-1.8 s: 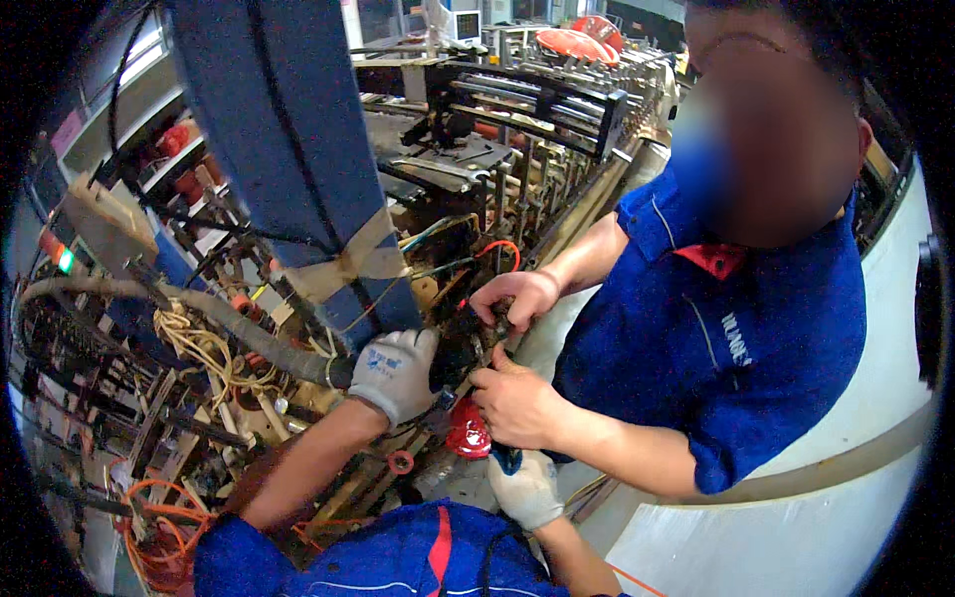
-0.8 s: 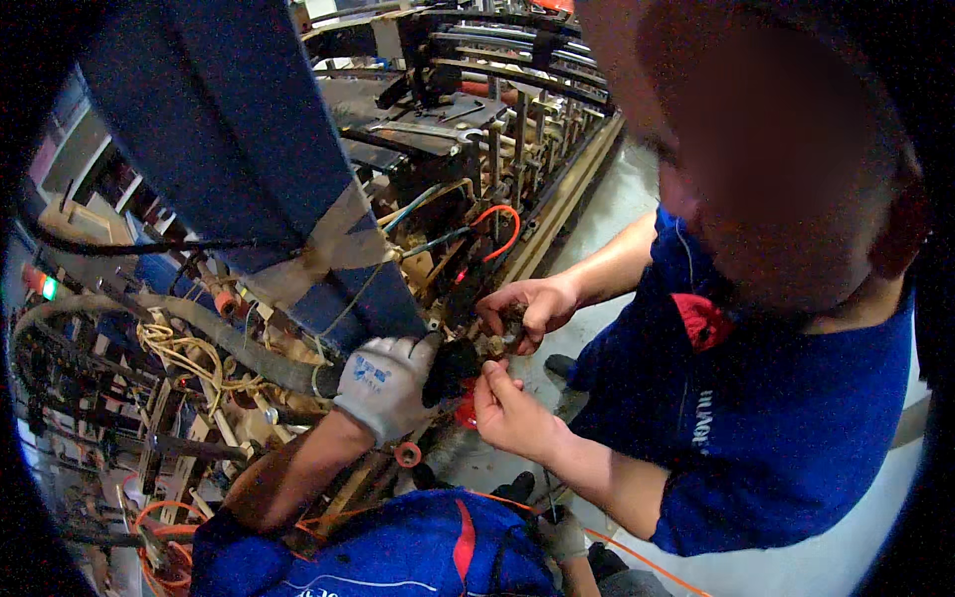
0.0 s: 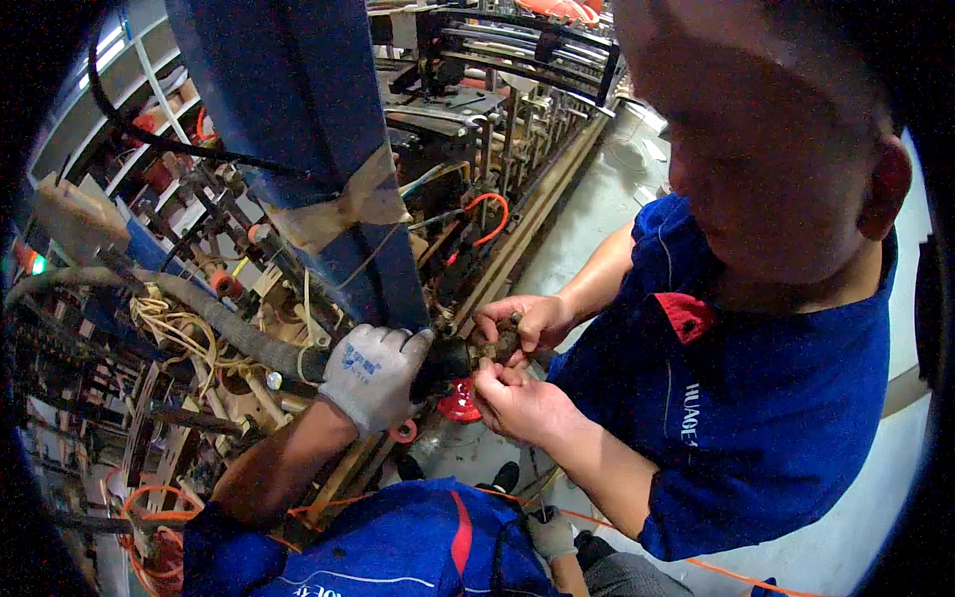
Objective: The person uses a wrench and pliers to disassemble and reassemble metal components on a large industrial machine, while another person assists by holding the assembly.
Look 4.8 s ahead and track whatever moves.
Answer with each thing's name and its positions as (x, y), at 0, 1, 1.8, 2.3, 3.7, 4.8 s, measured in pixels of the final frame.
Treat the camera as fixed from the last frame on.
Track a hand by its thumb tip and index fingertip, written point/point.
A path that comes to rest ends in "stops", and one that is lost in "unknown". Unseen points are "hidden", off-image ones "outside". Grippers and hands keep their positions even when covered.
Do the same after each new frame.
steel open-end wrench: (536, 475) (555, 494) (552, 484) (546, 490) (497, 492) (505, 460)
grey hose with black end and brass fitting: (439, 363) (431, 363) (436, 367) (442, 374) (407, 345) (430, 328)
left hand: (413, 389)/(421, 338) (415, 396)/(420, 333) (413, 406)/(426, 340) (416, 399)/(431, 349) (370, 376)/(371, 323) (422, 418)/(417, 383)
right hand: (533, 504)/(522, 503) (494, 377)/(486, 364) (500, 364)/(489, 366) (532, 509)/(537, 503) (512, 528)/(520, 513) (508, 500)/(511, 492)

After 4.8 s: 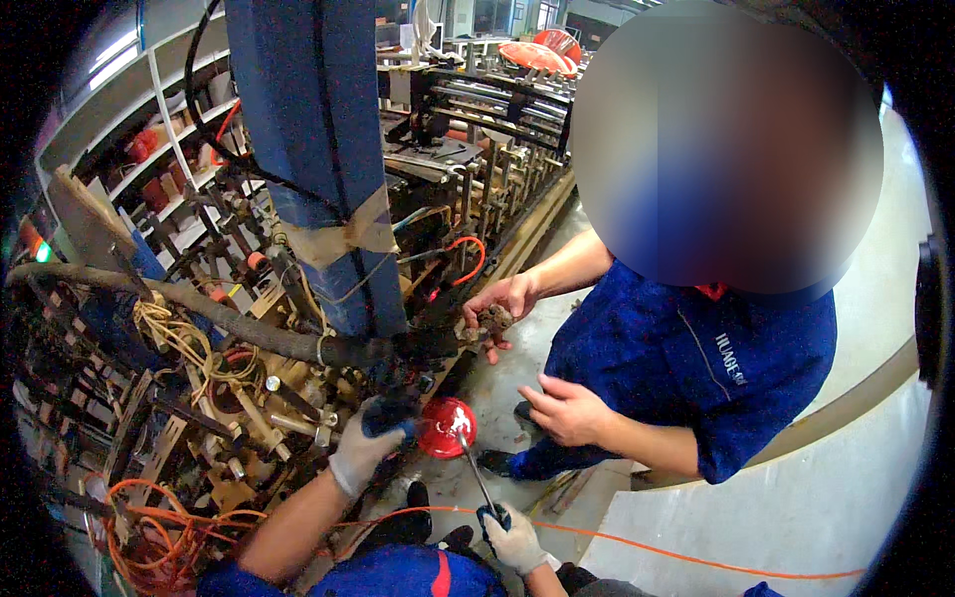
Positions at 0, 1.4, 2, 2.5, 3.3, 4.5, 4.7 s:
steel open-end wrench: (480, 481) (489, 429) (488, 427) (478, 423) (479, 409) (487, 400) (485, 395)
grey hose with black end and brass fitting: (410, 351) (412, 382) (414, 364) (418, 377) (432, 350) (411, 349) (418, 343)
left hand: (401, 431)/(398, 401) (377, 370)/(402, 349) (387, 354)/(433, 354) (388, 377)/(426, 362) (457, 397)/(458, 315) (478, 354)/(459, 339) (481, 355)/(464, 338)
right hand: (483, 517)/(487, 512) (487, 480)/(488, 474) (479, 480)/(479, 473) (471, 468)/(465, 464) (477, 465)/(475, 460) (489, 439)/(471, 452) (492, 441)/(472, 450)

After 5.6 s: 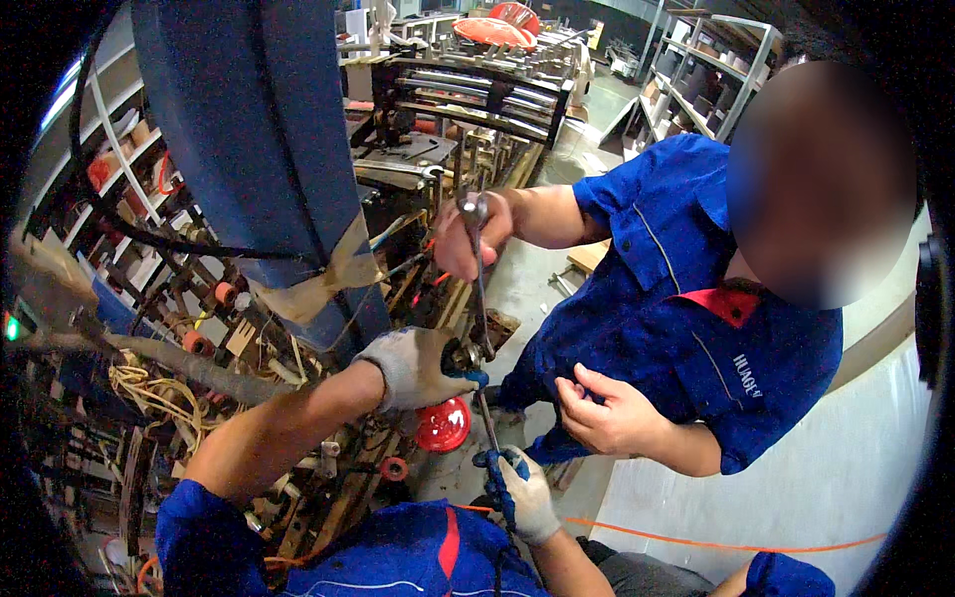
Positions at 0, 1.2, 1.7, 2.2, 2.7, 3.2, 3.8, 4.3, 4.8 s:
left hand: (474, 388)/(456, 344) (460, 396)/(444, 349) (457, 401)/(443, 346) (450, 398)/(430, 361) (455, 407)/(444, 357) (456, 401)/(446, 350) (457, 408)/(455, 349) (450, 401)/(443, 359) (452, 401)/(441, 350)
right hand: (498, 456)/(481, 459) (491, 456)/(477, 458) (490, 455)/(475, 458) (488, 459)/(474, 461) stops

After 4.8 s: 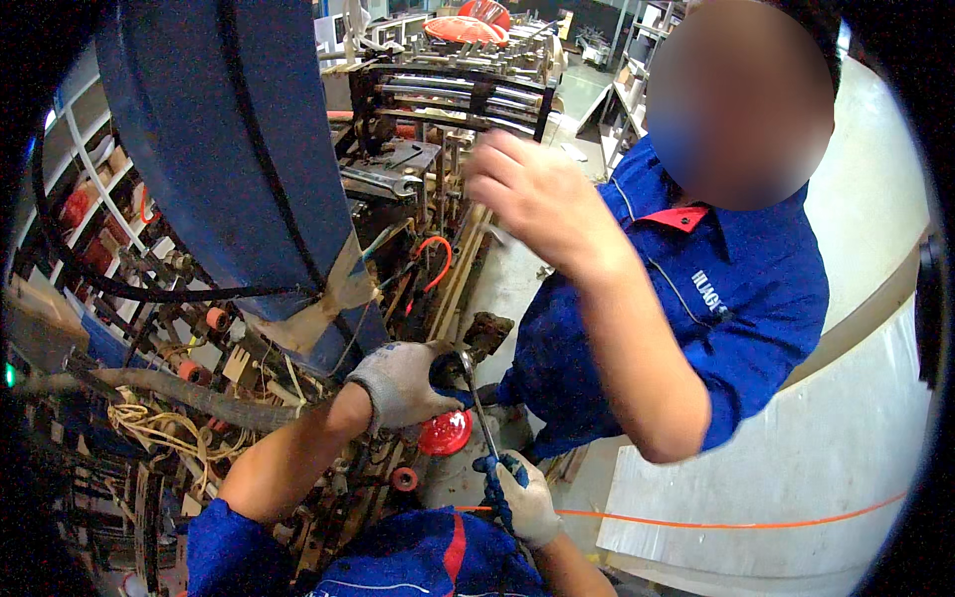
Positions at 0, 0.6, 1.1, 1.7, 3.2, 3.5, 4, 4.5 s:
steel open-end wrench: (483, 422) (485, 421) (489, 421) (490, 420) (498, 420) (504, 418) (494, 420) (492, 421)
grey hose with black end and brass fitting: (440, 370) (442, 372) (447, 374) (446, 374) (457, 377) (460, 375) (456, 374) (452, 375)
left hand: (459, 410)/(443, 359) (461, 403)/(444, 366) (462, 411)/(451, 359) (457, 406)/(446, 368) (472, 407)/(452, 376) (473, 407)/(460, 365) (467, 406)/(455, 362) (464, 410)/(438, 374)
right hand: (496, 464)/(481, 467) (498, 464)/(483, 466) (502, 463)/(484, 467) (502, 464)/(487, 467) (509, 464)/(497, 465) (512, 462)/(503, 462) (506, 460)/(493, 464) (501, 463)/(485, 470)

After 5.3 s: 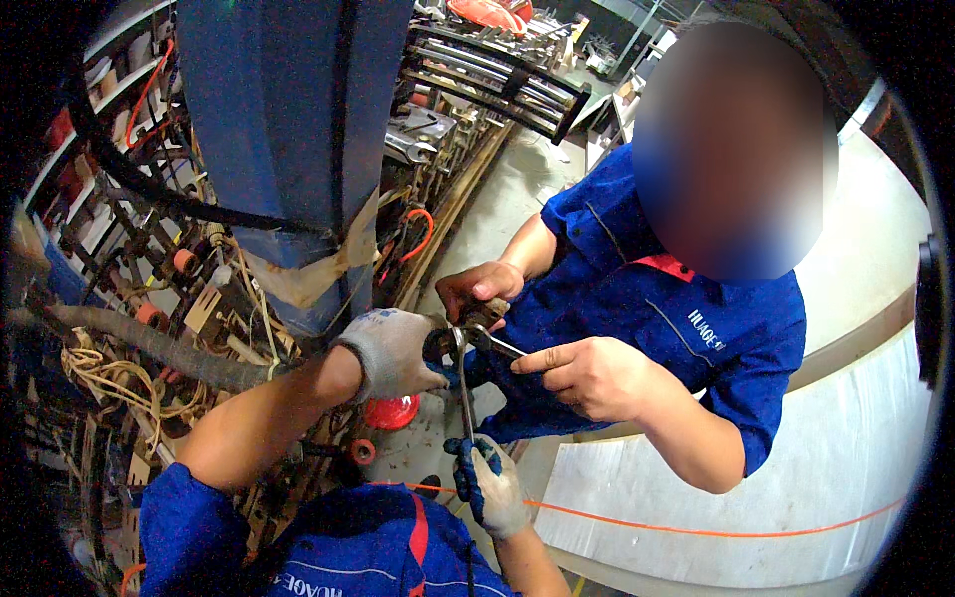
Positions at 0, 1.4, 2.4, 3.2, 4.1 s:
steel open-end wrench: (466, 400) (449, 403) (446, 412) (444, 403) (473, 363)
grey hose with black end and brass fitting: (436, 348) (428, 355) (426, 361) (424, 352) (439, 315)
left hand: (447, 386)/(428, 344) (441, 386)/(434, 347) (437, 386)/(423, 354) (440, 377)/(418, 347) (456, 349)/(430, 309)
right hand: (471, 446)/(454, 448) (456, 445)/(445, 443) (447, 453)/(442, 456) (453, 440)/(437, 443) (477, 410)/(472, 406)

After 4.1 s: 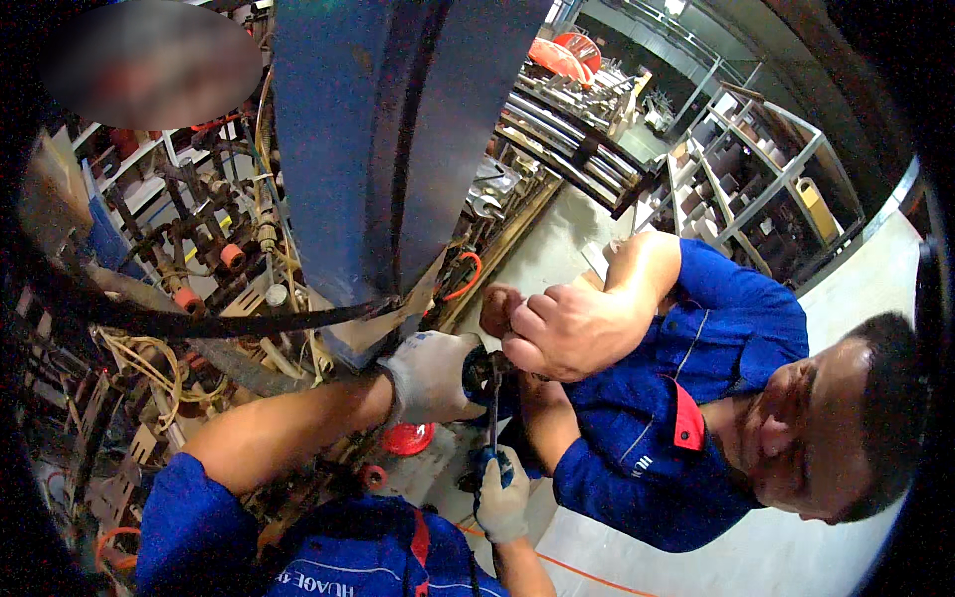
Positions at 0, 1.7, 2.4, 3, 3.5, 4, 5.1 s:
steel open-end wrench: (492, 418) (494, 424) (492, 421) (495, 370) (490, 421) stops

